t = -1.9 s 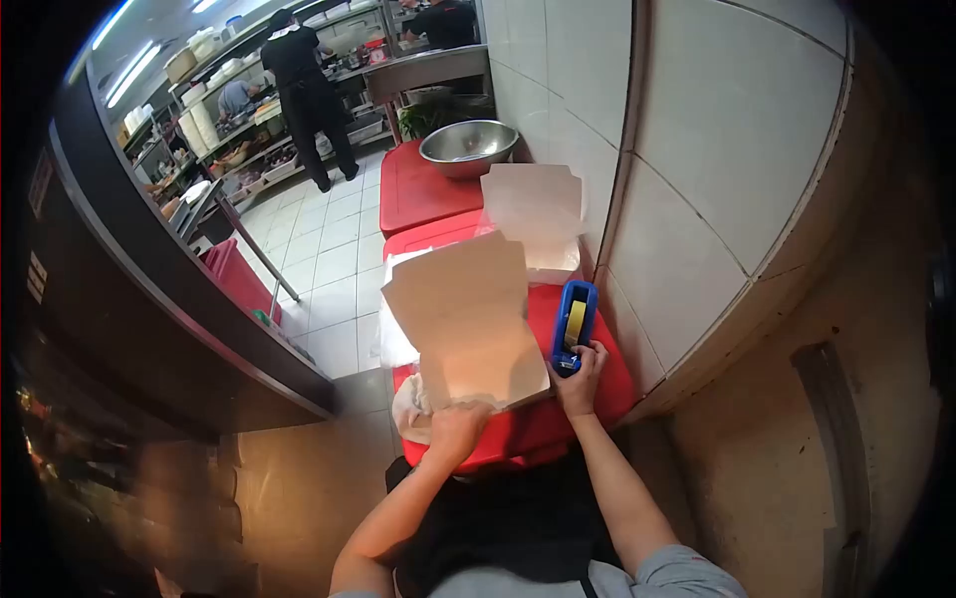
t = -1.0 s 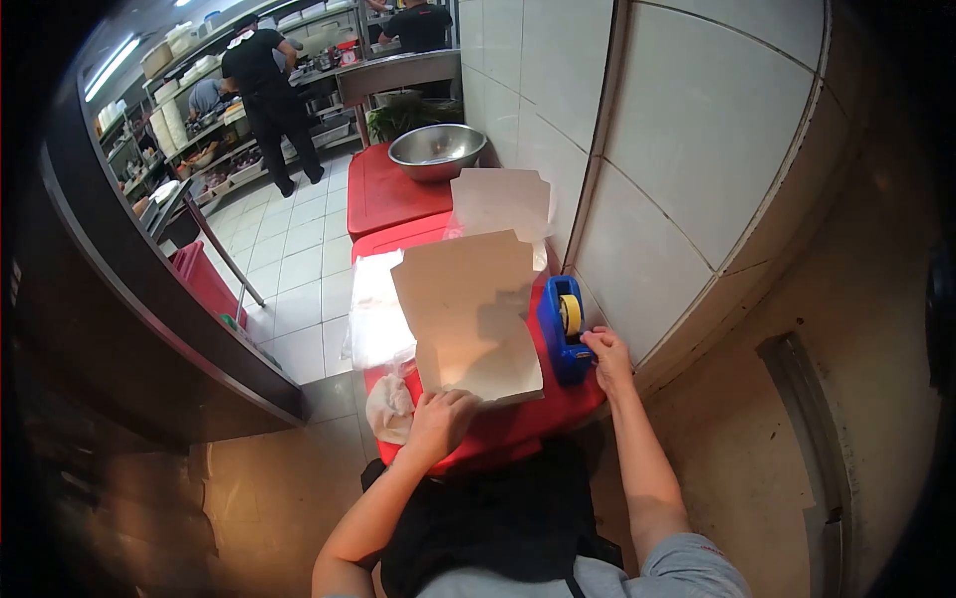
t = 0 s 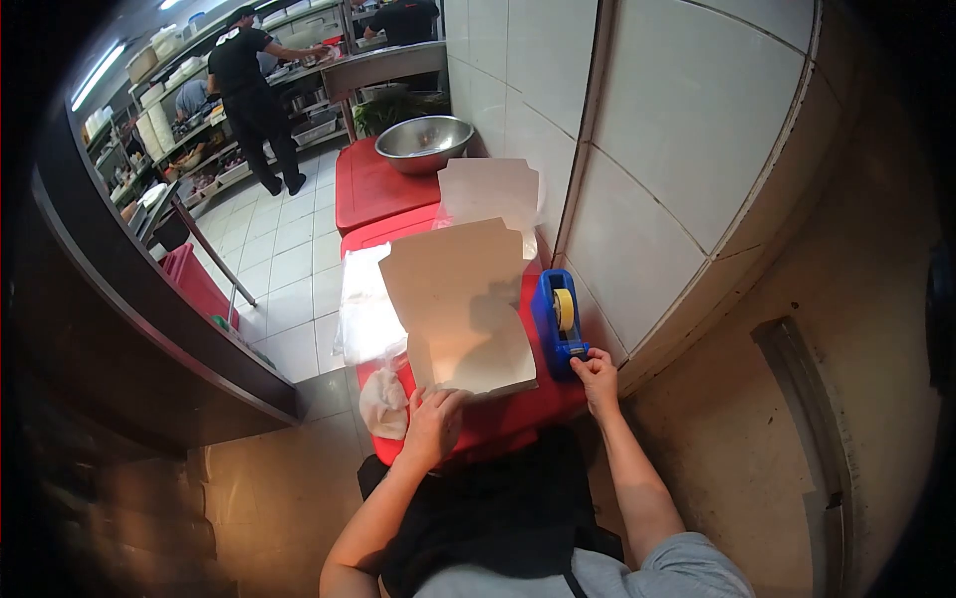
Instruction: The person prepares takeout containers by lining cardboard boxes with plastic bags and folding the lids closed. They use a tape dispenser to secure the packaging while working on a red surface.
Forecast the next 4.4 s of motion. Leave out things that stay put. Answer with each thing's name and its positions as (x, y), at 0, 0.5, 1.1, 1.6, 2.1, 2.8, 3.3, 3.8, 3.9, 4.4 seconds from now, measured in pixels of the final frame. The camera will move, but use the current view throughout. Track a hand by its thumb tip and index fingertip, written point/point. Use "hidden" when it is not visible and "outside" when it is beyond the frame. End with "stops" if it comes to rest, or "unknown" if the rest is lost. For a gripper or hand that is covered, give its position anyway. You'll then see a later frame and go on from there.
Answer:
piece of clear tape: (578, 356) (547, 386) (439, 424) (429, 401) (412, 419) (436, 395) (422, 408) (412, 410) (428, 393) hidden
left hand: (458, 412)/(466, 397) (504, 417)/(500, 395) (395, 424)/(444, 400) (366, 443)/(404, 410) (363, 434)/(395, 402) (385, 418)/(351, 392) (415, 415)/(419, 408) (408, 416)/(403, 409) (392, 407)/(378, 388) (399, 412)/(392, 402)
right hand: (572, 361)/(577, 373) (558, 401)/(548, 392) (474, 418)/(457, 401) (457, 395)/(443, 388) (429, 421)/(416, 415) (437, 392)/(440, 397) (431, 408)/(439, 406) (419, 407)/(420, 410) (425, 374)/(427, 377) (483, 366)/(485, 360)

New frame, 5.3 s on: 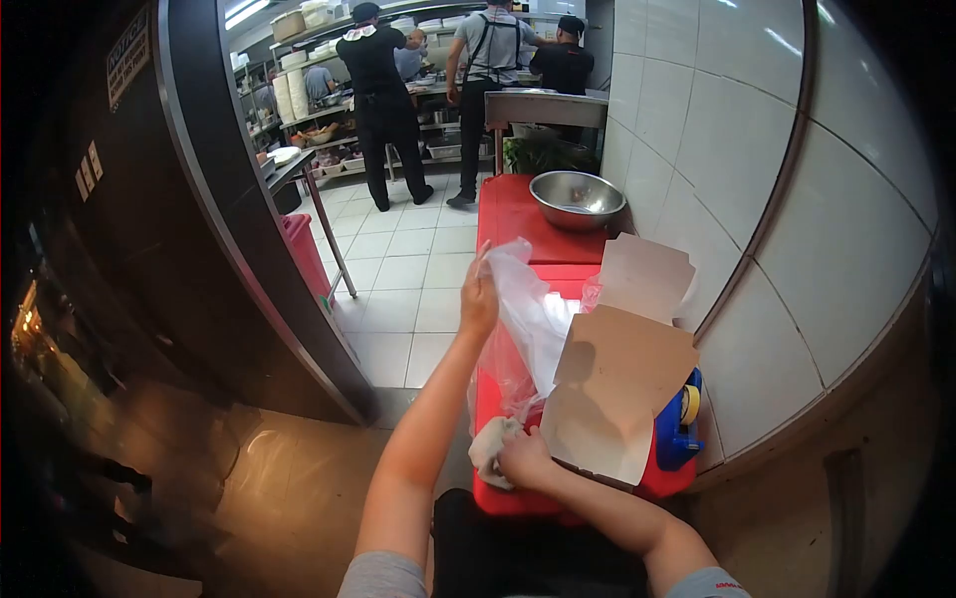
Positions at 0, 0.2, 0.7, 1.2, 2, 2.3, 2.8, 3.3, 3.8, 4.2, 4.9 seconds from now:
clear plastic sheet: (518, 317) (501, 306) (489, 351) (392, 362) (542, 431) (559, 526) (596, 444) (655, 377) (648, 350) (625, 370) (637, 338)
left hand: (486, 261)/(485, 244) (446, 233)/(465, 219) (430, 272)/(456, 249) (311, 407)/(320, 395) (498, 452)/(542, 416) (417, 462)/(517, 444) (414, 354)/(457, 325) (568, 407)/(560, 396) (569, 345)/(561, 355) (569, 358)/(579, 357) (589, 358)/(573, 363)
right hand: (506, 464)/(507, 455) (517, 421)/(520, 403) (519, 368)/(530, 353) (562, 224)/(559, 216) (646, 435)/(678, 355) (628, 462)/(626, 449) (702, 415)/(699, 411) (737, 404)/(726, 419) (735, 357)/(730, 345) (654, 434)/(665, 390) (716, 380)/(719, 363)

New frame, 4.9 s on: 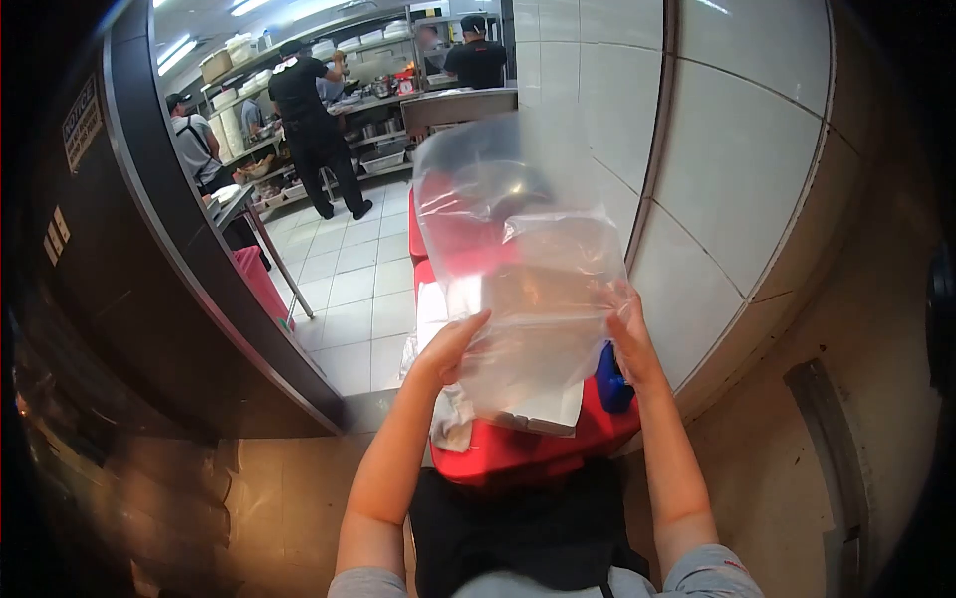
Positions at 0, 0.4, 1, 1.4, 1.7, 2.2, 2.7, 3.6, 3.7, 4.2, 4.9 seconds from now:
clear plastic sheet: (526, 284) (531, 307) (527, 339) (524, 347) (519, 347) (536, 340) (528, 371) (526, 388) (525, 395) (524, 378) (525, 374)
left hand: (485, 308)/(483, 320) (460, 363)/(462, 356) (446, 331)/(452, 312) (517, 379)/(523, 336) (536, 406)/(534, 354) (530, 378)/(533, 344) (528, 404)/(530, 368) (459, 465)/(485, 433) (445, 474)/(467, 446) (496, 406)/(498, 401) (497, 401)/(490, 397)
right hand: (606, 305)/(613, 291) (591, 377)/(596, 369) (587, 415)/(596, 404) (585, 391)/(606, 360) (566, 303)/(561, 308) (563, 337)/(567, 313) (540, 369)/(535, 355) (577, 457)/(567, 403) (570, 442)/(564, 397) (536, 412)/(535, 410) (535, 408)/(535, 406)

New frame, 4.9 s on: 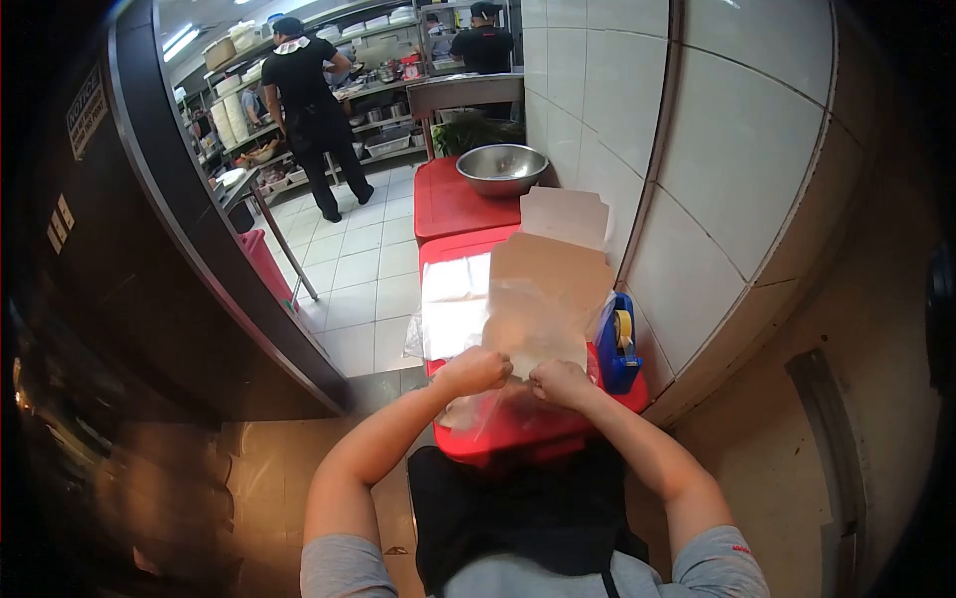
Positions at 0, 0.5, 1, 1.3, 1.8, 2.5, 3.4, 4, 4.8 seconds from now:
cardboard takeout box: (544, 314) (550, 304) (665, 420) (708, 284) (553, 242) (561, 233) stops
cardboard takeout box: hidden hidden (544, 310) (538, 324) (524, 381) (517, 341) stops
clear plastic sheet: (529, 351) (533, 367) (598, 424) (631, 238) (537, 262) (556, 239) stops
piece of clear tape: hidden hidden hidden hidden hidden hidden (632, 359) (611, 403) (531, 415)
left hand: (500, 378)/(493, 374) (525, 428)/(537, 425) (575, 378)/(618, 376) (517, 408)/(521, 403) (537, 468)/(540, 459) (528, 425)/(546, 420) (519, 481)/(526, 453) (555, 460)/(555, 428) (502, 404)/(527, 387)
right hand: (538, 386)/(539, 385) (547, 424)/(551, 418) (596, 411)/(594, 395) (628, 326)/(627, 302) (558, 279)/(556, 265) (587, 277)/(588, 263) (637, 369)/(630, 378) (616, 411)/(610, 401) (553, 415)/(544, 406)

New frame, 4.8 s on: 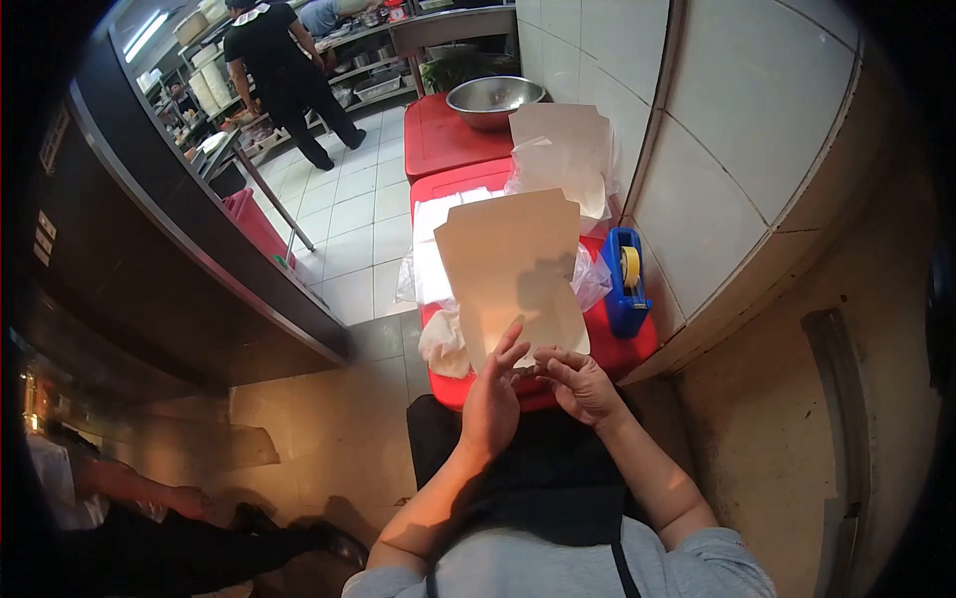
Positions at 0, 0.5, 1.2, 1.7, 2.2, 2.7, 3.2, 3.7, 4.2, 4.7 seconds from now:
cardboard takeout box: (514, 281) (514, 281) (514, 281) (514, 281) (517, 285) (506, 301) (515, 283) (515, 283) (508, 291) (534, 309)
crumpled white cloth: (445, 342) (445, 342) (445, 342) (445, 342) (444, 338) (449, 360) (440, 365) (457, 354) stops
clear plastic sheet: (590, 278) (590, 278) (590, 278) (590, 278) (590, 278) (590, 278) (590, 278) (571, 264) (593, 238) (665, 263)
piece of clear tape: (526, 368) (530, 351) (522, 357) (508, 354) hidden hidden hidden hidden hidden hidden
left hand: (491, 357)/(521, 336) (517, 374)/(518, 336) (513, 354)/(524, 346) (505, 357)/(499, 349) (450, 360)/(431, 340) (451, 386)/(443, 385) (450, 386)/(442, 384) (459, 346)/(453, 329) (524, 316)/(508, 276) (539, 392)/(537, 376)
right hand: (551, 367)/(540, 356) (542, 351)/(538, 349) (531, 346)/(537, 351) (513, 347)/(512, 350) (519, 320)/(518, 319) (518, 362)/(511, 347) (443, 378)/(449, 373) (580, 265)/(586, 260) (629, 207)/(630, 202) (762, 202)/(749, 194)

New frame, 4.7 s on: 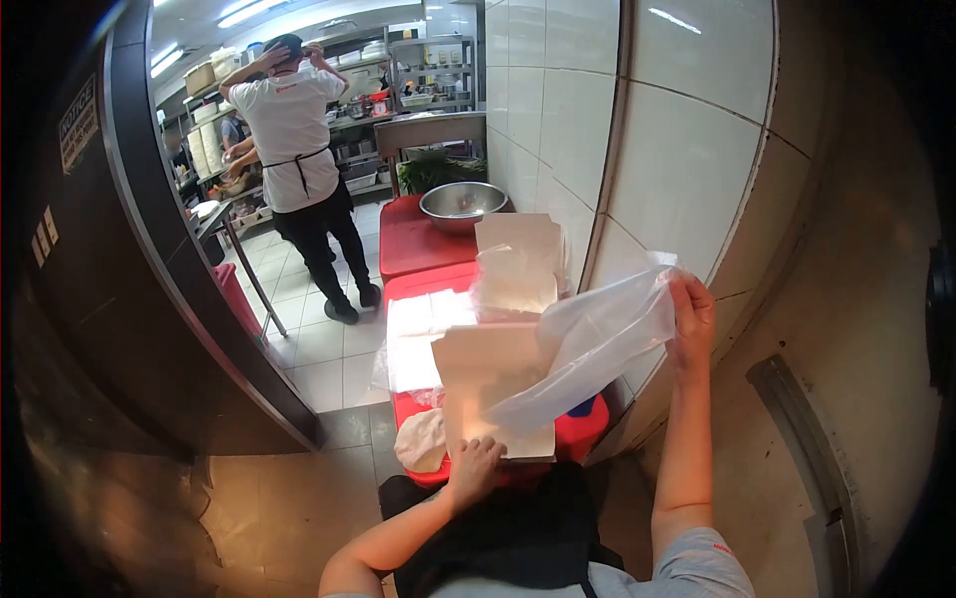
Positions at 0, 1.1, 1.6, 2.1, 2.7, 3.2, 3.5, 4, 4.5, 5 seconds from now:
clear plastic sheet: (597, 341) (508, 366) (651, 356) (685, 402) (653, 351) (646, 348) (643, 343) (534, 335) (547, 362) (571, 339)
clear plastic sheet: hidden hidden (394, 364) (410, 319) (442, 305) (494, 313) (486, 307) hidden hidden hidden
left hand: (503, 464)/(500, 451) (407, 380)/(410, 375) (307, 347)/(313, 345) (354, 321)/(352, 319) (456, 326)/(465, 307) (495, 343)/(502, 327) (458, 342)/(466, 329) (434, 333)/(443, 308) (447, 369)/(410, 304) (434, 385)/(450, 363)
right hand: (672, 282)/(662, 278) (600, 379)/(645, 380) (754, 356)/(750, 357) (773, 380)/(773, 376) (737, 369)/(736, 369) (730, 371)/(738, 366) (739, 352)/(747, 357) (664, 438)/(670, 423) (732, 414)/(742, 392) (682, 363)/(674, 325)

